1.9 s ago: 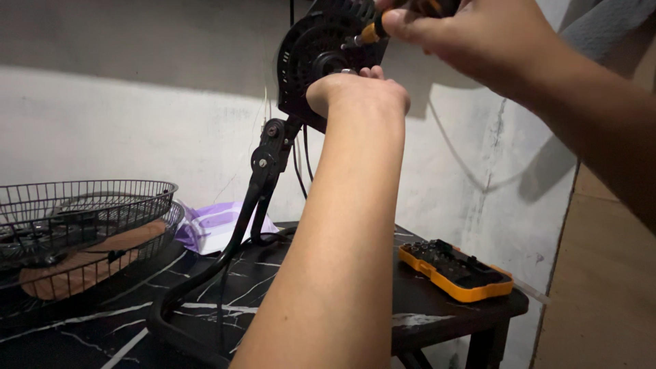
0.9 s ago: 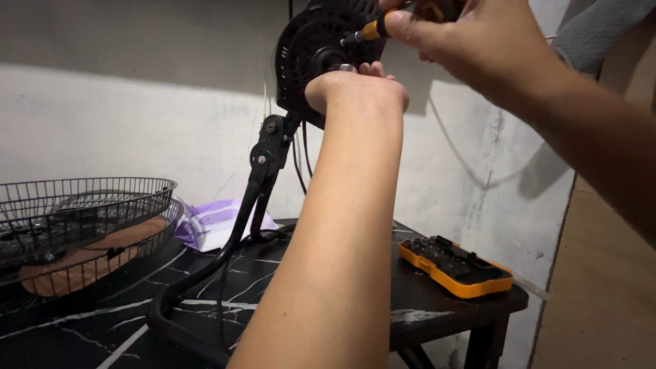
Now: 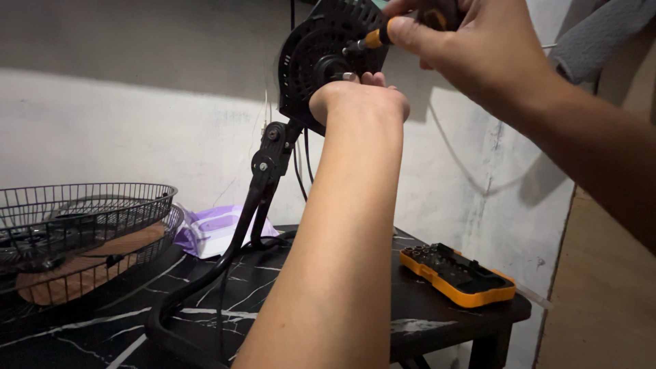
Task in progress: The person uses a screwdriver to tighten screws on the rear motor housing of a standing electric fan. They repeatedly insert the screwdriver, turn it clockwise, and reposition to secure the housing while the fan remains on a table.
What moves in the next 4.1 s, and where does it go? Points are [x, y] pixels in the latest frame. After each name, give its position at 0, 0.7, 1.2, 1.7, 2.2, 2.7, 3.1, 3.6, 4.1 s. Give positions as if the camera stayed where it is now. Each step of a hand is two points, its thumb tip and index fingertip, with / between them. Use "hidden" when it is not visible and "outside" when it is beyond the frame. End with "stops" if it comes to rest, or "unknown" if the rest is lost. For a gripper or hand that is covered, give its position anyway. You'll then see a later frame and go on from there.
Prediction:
orange and black T-handle screwdriver: [395, 31] [399, 41] [393, 39] [388, 37] [399, 59] [397, 56] [393, 54] [390, 55] [396, 78]
left hand: [340, 99]/[354, 70] [361, 30]/[383, 25] [363, 49]/[379, 21] [357, 46]/[362, 23] [359, 42]/[369, 29] [358, 54]/[379, 40] [352, 52]/[362, 41] [353, 55]/[370, 42] [354, 69]/[366, 50]
right hand: [395, 27]/[393, 18] [408, 73]/[402, 47] [415, 40]/[432, 30] [419, 26]/[423, 34] [410, 91]/[402, 15] [429, 57]/[414, 28] [444, 26]/[438, 38] [425, 78]/[397, 47] [411, 65]/[400, 66]

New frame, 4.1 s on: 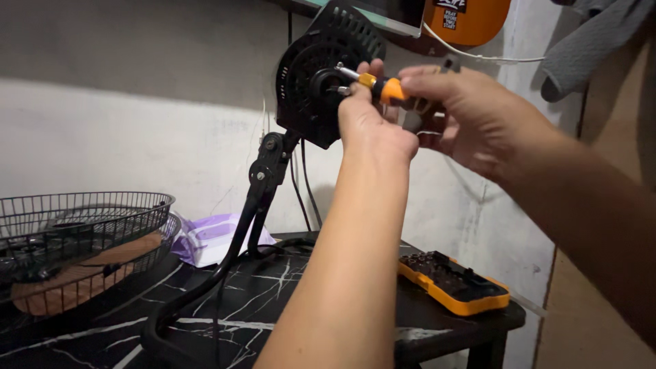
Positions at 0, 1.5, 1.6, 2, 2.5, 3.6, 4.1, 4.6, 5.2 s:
orange and black T-handle screwdriver: [393, 91] [453, 158] [447, 183] [450, 200] [445, 202] [471, 149] [480, 141] [484, 138] [470, 139]
small silver screw: [339, 65] hidden hidden hidden hidden [374, 136] [376, 128] stops
left hand: [350, 82]/[362, 63] [338, 177]/[351, 182] [361, 193]/[364, 202] [340, 200]/[349, 199] [351, 198]/[363, 190] [374, 128]/[384, 123] [375, 118]/[383, 120] [373, 109]/[383, 110] [375, 113]/[381, 113]
right hand: [407, 81]/[396, 81] [477, 152]/[471, 150] [469, 175]/[461, 168] [467, 192]/[458, 176] [463, 192]/[454, 180] [493, 129]/[496, 119] [503, 121]/[505, 109] [507, 115]/[510, 108] [491, 129]/[487, 118]

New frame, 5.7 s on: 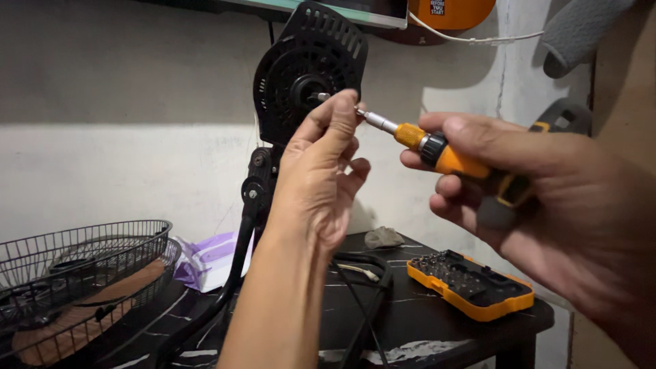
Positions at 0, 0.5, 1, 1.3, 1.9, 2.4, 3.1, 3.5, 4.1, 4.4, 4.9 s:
orange and black T-handle screwdriver: [453, 158] [457, 148] [446, 139] [438, 135] [381, 90] [369, 87] [376, 79] [368, 74] [359, 62] [358, 57] [369, 74]
small silver screw: [358, 111] [366, 104] [366, 101] [363, 94] [334, 71] [328, 70] [334, 72] [334, 72] [332, 76] stops
left hand: [351, 100]/[358, 109] [347, 96]/[363, 98] [355, 95]/[369, 98] [353, 86]/[370, 86] [325, 70]/[348, 65] [323, 75]/[339, 66] [298, 128]/[301, 111] [291, 73]/[299, 64] [316, 71]/[285, 38] [313, 59]/[296, 34] [307, 55]/[302, 36]
right hand: [462, 123]/[430, 128] [465, 113]/[437, 119] [449, 115]/[431, 118] [438, 100]/[420, 107] [371, 73]/[365, 73] [359, 73]/[356, 74] [363, 66]/[362, 74] [361, 65]/[360, 73] [352, 69]/[353, 68] [351, 65]/[353, 68] [369, 60]/[358, 49]

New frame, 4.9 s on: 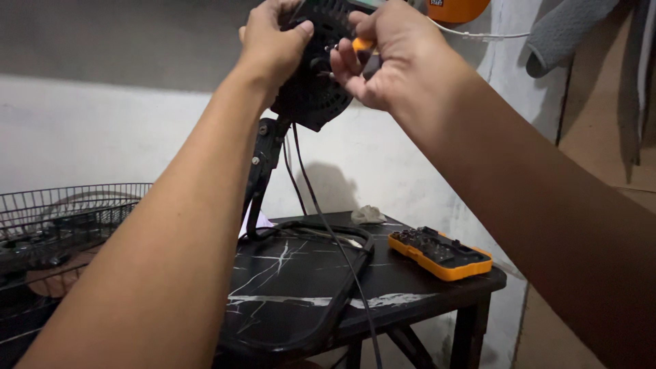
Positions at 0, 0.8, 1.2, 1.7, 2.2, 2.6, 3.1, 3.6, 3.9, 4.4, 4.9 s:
orange and black T-handle screwdriver: [362, 46] [388, 19] [400, 13] [375, 27] [373, 36] [378, 30] [386, 22] [385, 35] [370, 32] [375, 43] [366, 33]
left hand: [308, 26]/[304, 8] [382, 24]/outside [375, 3]/outside [359, 30]/[383, 37] [379, 39]/[391, 39] [351, 24]/[377, 29] [355, 33]/[380, 36] [359, 25]/[379, 41] [334, 29]/[369, 25] [345, 28]/[367, 39] [351, 34]/[365, 36]
right hand: [362, 33]/[354, 22] [376, 2]/[385, 31] [406, 39]/[409, 12] outside/[389, 25] [391, 39]/[399, 28] outside [404, 10]/[410, 4] [394, 37]/[418, 21] [368, 9]/outside [389, 52]/[408, 34] [372, 5]/[380, 26]

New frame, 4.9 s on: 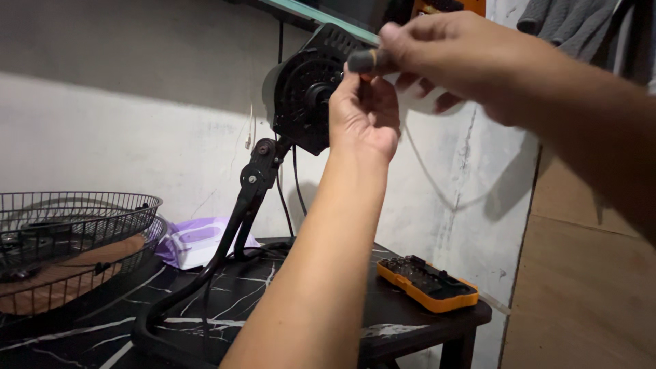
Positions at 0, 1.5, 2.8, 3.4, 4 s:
orange and black T-handle screwdriver: [367, 65] [374, 77] [368, 72] [381, 76] [379, 76]
right hand: [379, 44]/[382, 62] [395, 56]/[398, 58] [385, 66]/[393, 67] [400, 95]/[399, 57] [394, 116]/[386, 64]

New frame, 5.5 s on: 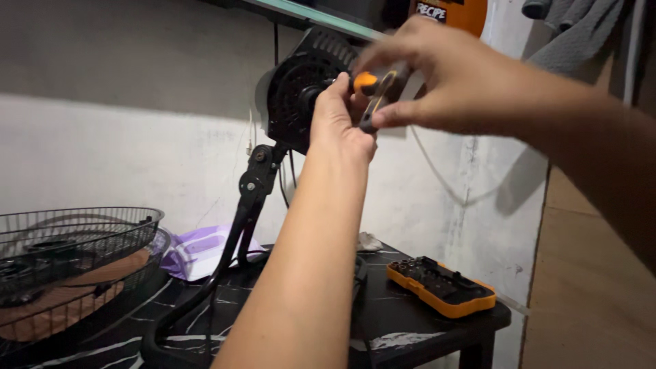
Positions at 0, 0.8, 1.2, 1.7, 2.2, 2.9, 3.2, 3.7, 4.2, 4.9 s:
orange and black T-handle screwdriver: [370, 85] [368, 73] [361, 95] [358, 71] [350, 86] [358, 65] [365, 69] [375, 74] [377, 79] [374, 69]
left hand: [341, 72]/[351, 81] [343, 73]/[363, 80] [339, 74]/[351, 87] [328, 87]/[353, 81] [345, 76]/[355, 72] [330, 77]/[355, 70] [339, 76]/[356, 67] [336, 75]/[361, 66] [339, 81]/[346, 72] [337, 72]/[348, 70]
right hand: [379, 122]/[370, 77] [377, 36]/[358, 75] [364, 100]/[375, 69] [386, 34]/[382, 62] [361, 99]/[362, 78] [387, 34]/[379, 63] [374, 78]/[377, 57] [382, 51]/[365, 65] [376, 107]/[376, 51] [411, 45]/[402, 58]

